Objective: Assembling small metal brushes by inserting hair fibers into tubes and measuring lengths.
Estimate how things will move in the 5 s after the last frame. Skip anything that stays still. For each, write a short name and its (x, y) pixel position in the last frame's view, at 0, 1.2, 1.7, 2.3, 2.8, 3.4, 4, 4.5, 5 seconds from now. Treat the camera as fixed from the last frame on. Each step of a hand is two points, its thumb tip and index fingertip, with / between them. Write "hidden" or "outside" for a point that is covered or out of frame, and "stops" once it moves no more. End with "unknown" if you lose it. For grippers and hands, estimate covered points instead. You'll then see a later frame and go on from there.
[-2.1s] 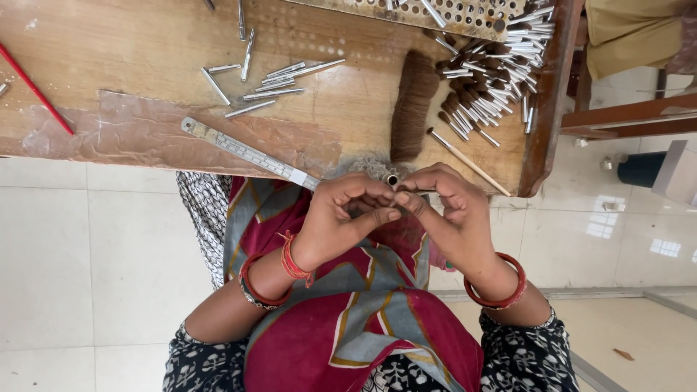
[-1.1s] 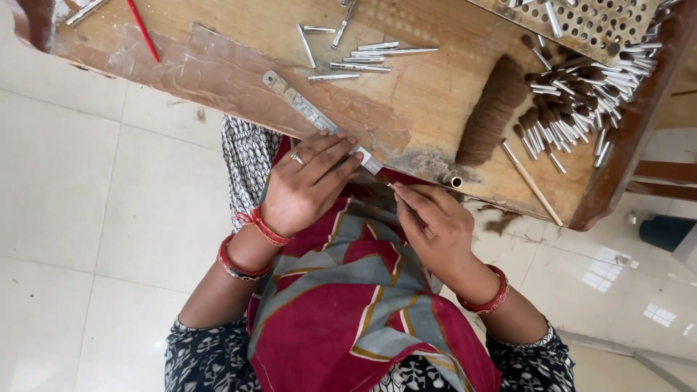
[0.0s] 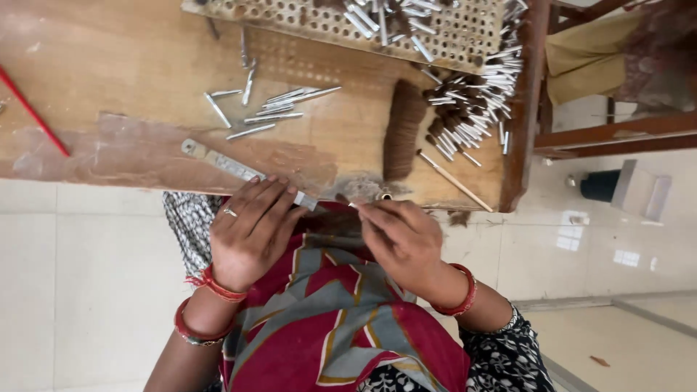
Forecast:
steel ruler: (249, 174) (260, 165) stops
long bundle of brown hair fibers: (404, 130) (407, 130) (410, 134) (413, 127) (414, 119) stops
small tuft of brown hair: hidden hidden hidden hidden hidden (394, 221) (391, 229) (398, 204) (390, 200)
left hand: (298, 206)/(291, 190) (396, 165)/(421, 97) (392, 170)/(420, 97) (399, 162)/(423, 92) (360, 185)/(350, 132) (383, 229)/(386, 217) (388, 233)/(390, 234) (379, 208)/(387, 190) (378, 207)/(388, 192)
right hand: (362, 220)/(358, 205) (415, 199)/(405, 184) (407, 192)/(407, 183) (412, 207)/(406, 196) (405, 209)/(400, 192) (402, 228)/(399, 219) (398, 235)/(397, 225) (406, 208)/(405, 197) (393, 214)/(399, 187)

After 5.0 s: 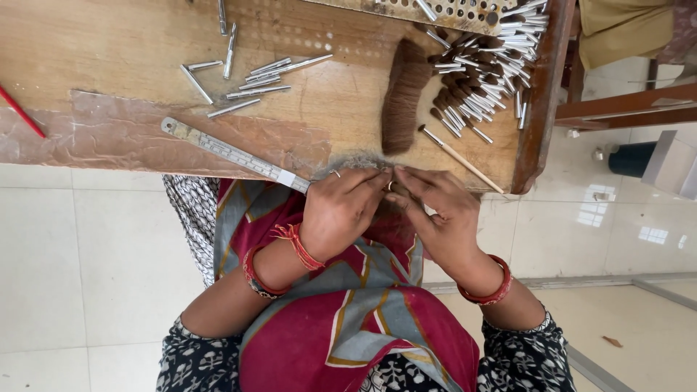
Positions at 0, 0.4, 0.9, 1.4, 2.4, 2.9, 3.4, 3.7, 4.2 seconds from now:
small tuft of brown hair: (390, 183) hidden hidden hidden (390, 175) (385, 167) (397, 193) (393, 209) (387, 205)
left hand: (377, 191)/(387, 175) (377, 196)/(386, 145) (379, 201)/(394, 151) (386, 197)/(377, 166) (383, 185)/(378, 169) (380, 187)/(378, 172) (385, 214)/(392, 201) (382, 213)/(393, 210) (375, 205)/(376, 207)
right hand: (394, 198)/(399, 169) (394, 206)/(396, 181) (389, 206)/(393, 179) (393, 185)/(391, 165) (396, 199)/(392, 161) (389, 182)/(389, 166) (413, 202)/(410, 195) (407, 213)/(405, 207) (407, 216)/(404, 205)

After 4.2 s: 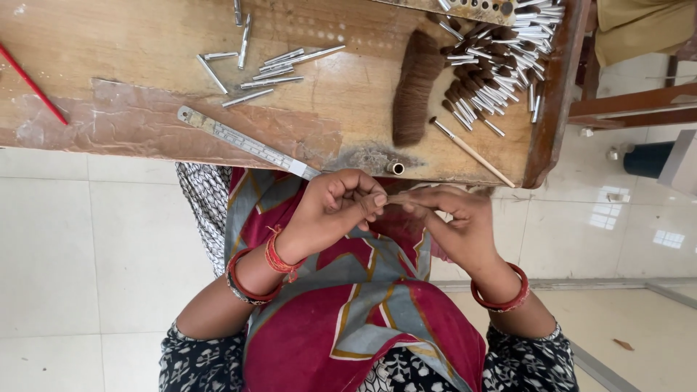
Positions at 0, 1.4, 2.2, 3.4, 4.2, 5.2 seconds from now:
silver metal brush tube: (220, 54) (321, 152) (398, 210) (391, 199) (393, 198) (386, 178)
small tuft of brown hair: (393, 199) (400, 199) (406, 208) hidden hidden hidden
left hand: (381, 199)/(382, 201) (331, 154)/(352, 133) (385, 199)/(387, 196) (380, 195)/(378, 187) (381, 197)/(377, 188) (385, 184)/(388, 171)
right hand: (413, 211)/(410, 199) (413, 208)/(410, 199) (409, 214)/(413, 206) (396, 216)/(413, 166) (410, 210)/(412, 190) (431, 175)/(441, 158)

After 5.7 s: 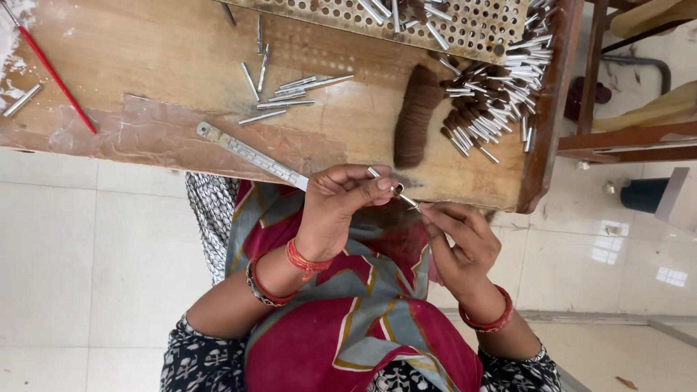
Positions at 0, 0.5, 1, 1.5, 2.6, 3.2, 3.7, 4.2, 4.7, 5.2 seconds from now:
steel ruler: (256, 158) (256, 158) (256, 158) (256, 158) (256, 158) (264, 162) (264, 163) (268, 151) stops
thin wooden stick with dark tip: (441, 222) (435, 225) (466, 175) (480, 179) stops
silver metal brush tube: (387, 184) (393, 191) (397, 194) (405, 206) (390, 213) (337, 205) (334, 204) (342, 215) (359, 211) (392, 211)
left hand: (380, 182)/(384, 169) (388, 192)/(388, 182) (396, 208)/(395, 194) (402, 220)/(399, 210) (371, 245)/(378, 235) (288, 205)/(295, 182) (285, 206)/(296, 183) (332, 224)/(321, 203) (357, 224)/(354, 213) (386, 222)/(387, 207)
right hand: (428, 215)/(430, 206) (423, 221)/(422, 207) (460, 182)/(462, 173) (410, 213)/(411, 202) (391, 223)/(394, 217) (344, 216)/(338, 201) (342, 215)/(335, 201) (352, 227)/(354, 216) (373, 213)/(368, 199) (400, 208)/(400, 204)

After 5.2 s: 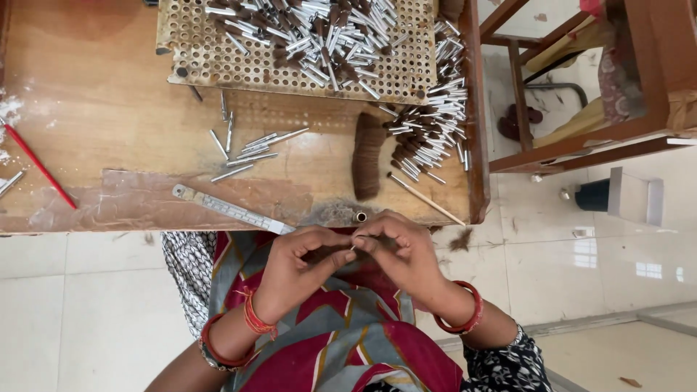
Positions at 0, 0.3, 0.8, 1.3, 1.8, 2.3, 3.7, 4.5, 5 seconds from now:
long bundle of brown hair fibers: (368, 157) (372, 160) (372, 165) (369, 168) stops
silver metal brush tube: (353, 246) (443, 162) hidden hidden hidden hidden hidden hidden hidden
left hand: (349, 257)/(348, 243) (370, 161)/(372, 149) (381, 134)/(373, 133) (372, 138)/(364, 138) (368, 141)/(364, 131) (353, 170)/(346, 138) (368, 235)/(363, 172) (368, 217)/(371, 183) (368, 218)/(371, 190)
right hand: (360, 242)/(359, 238) (442, 167)/(446, 156) (377, 210)/(383, 200) (362, 231)/(353, 220) (412, 198)/(419, 172) (411, 184)/(394, 135) (386, 220)/(376, 178) (380, 213)/(378, 194) (381, 217)/(382, 199)

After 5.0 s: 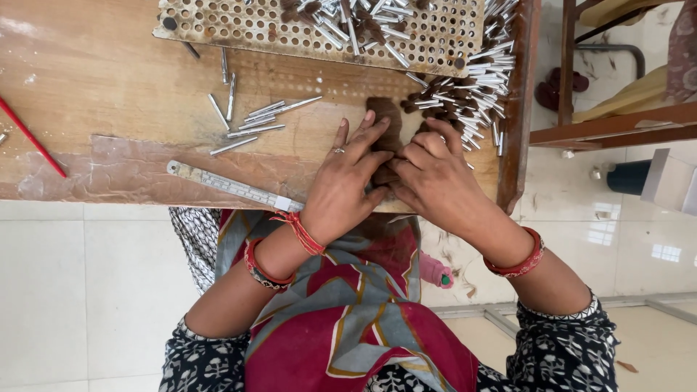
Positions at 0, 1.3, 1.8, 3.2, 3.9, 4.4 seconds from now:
long bundle of brown hair fibers: (384, 139) (382, 125) (384, 117) (386, 132) (383, 125) (383, 125)
left hand: (382, 191)/(387, 161) (378, 174)/(383, 162) (379, 187)/(371, 114) (367, 178)/(357, 114) (341, 196)/(345, 132) (367, 232)/(364, 161)
right hand: (397, 191)/(399, 171) (411, 190)/(416, 170) (414, 223)/(416, 200) (448, 184)/(430, 111) (458, 235)/(427, 137) (454, 240)/(435, 152)

